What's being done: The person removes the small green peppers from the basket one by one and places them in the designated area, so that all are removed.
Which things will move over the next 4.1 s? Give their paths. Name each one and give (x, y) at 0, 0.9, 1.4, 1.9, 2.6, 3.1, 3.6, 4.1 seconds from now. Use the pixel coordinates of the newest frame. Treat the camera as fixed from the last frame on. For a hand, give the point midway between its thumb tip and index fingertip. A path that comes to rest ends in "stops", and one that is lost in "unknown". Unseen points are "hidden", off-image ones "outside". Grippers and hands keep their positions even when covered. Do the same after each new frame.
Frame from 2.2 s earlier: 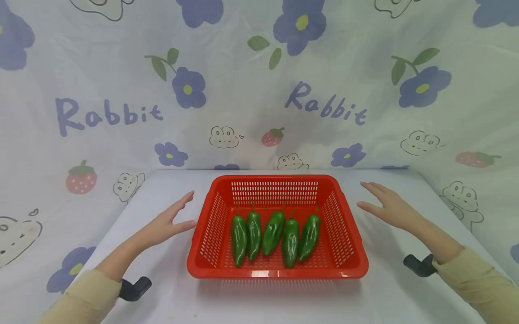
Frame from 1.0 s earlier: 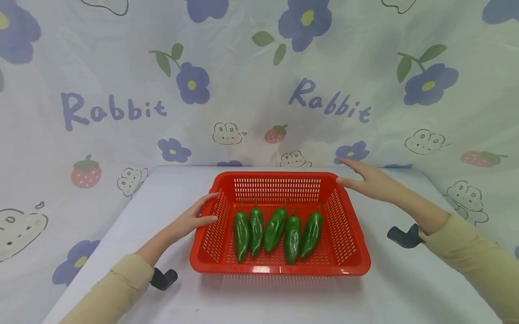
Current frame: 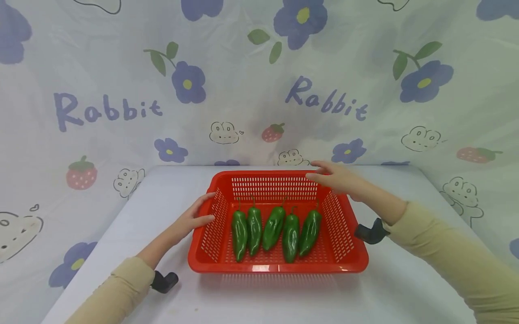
right hand: (301, 170) (286, 193) (282, 198) (286, 206) (291, 224) (287, 228) (287, 228) (288, 220)

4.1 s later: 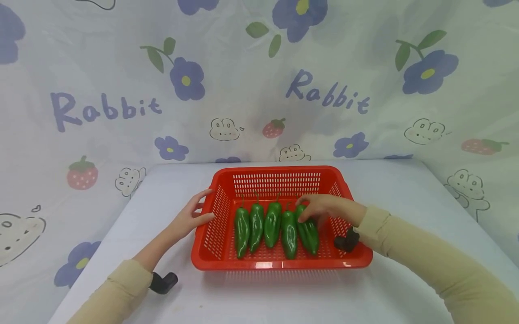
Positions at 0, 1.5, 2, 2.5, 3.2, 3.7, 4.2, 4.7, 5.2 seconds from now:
green pepper: (307, 229) (355, 187) (371, 183) (371, 176) (374, 180) (374, 190) (376, 197) stops
left hand: (203, 203) (209, 213) stops
right hand: (290, 216) (343, 168) (359, 166) (363, 158) (364, 163) (362, 173) (364, 182) stops

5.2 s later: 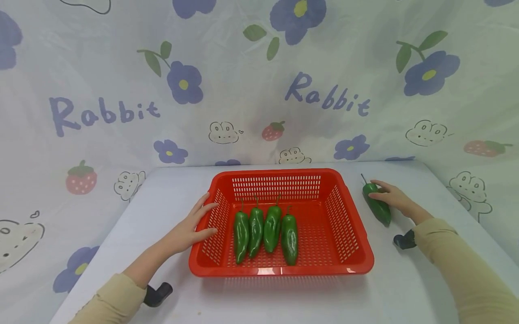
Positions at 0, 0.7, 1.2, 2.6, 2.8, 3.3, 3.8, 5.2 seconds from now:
right hand: (364, 188) (366, 187) (377, 170) (312, 173) (304, 176) (287, 194) (278, 212) (275, 226)

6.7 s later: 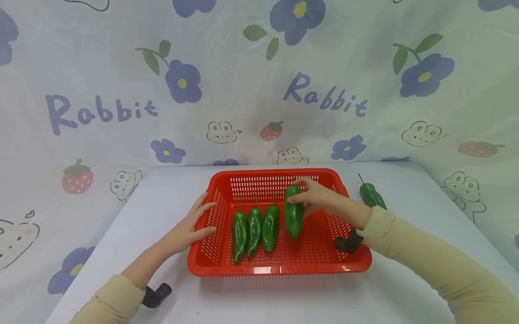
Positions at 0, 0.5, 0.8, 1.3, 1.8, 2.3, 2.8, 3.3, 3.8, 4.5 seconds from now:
green pepper: (294, 212) (308, 194) (318, 186) (342, 181) (360, 184) (380, 186) (387, 189) (389, 191) (390, 199) (388, 203)
right hand: (283, 193) (300, 174) (311, 167) (335, 160) (354, 164) (372, 166) (379, 170) (381, 173) (381, 182) (379, 187)

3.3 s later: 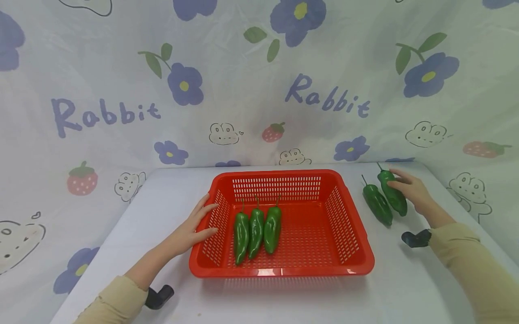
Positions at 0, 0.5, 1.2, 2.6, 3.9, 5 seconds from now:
green pepper: (392, 193) (392, 200) (390, 204) stops
right hand: (384, 174) (384, 183) (382, 188) (395, 175) (336, 165) (282, 193)

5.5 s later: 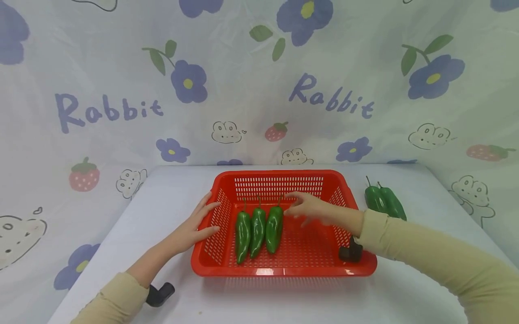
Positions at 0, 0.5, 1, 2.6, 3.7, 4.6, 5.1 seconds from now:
green pepper: (274, 229) (274, 229) (274, 230) (281, 226) (290, 201) (331, 188) (361, 185)
right hand: (276, 207) (269, 215) (263, 217) (264, 212) (275, 182) (320, 166) (350, 162)

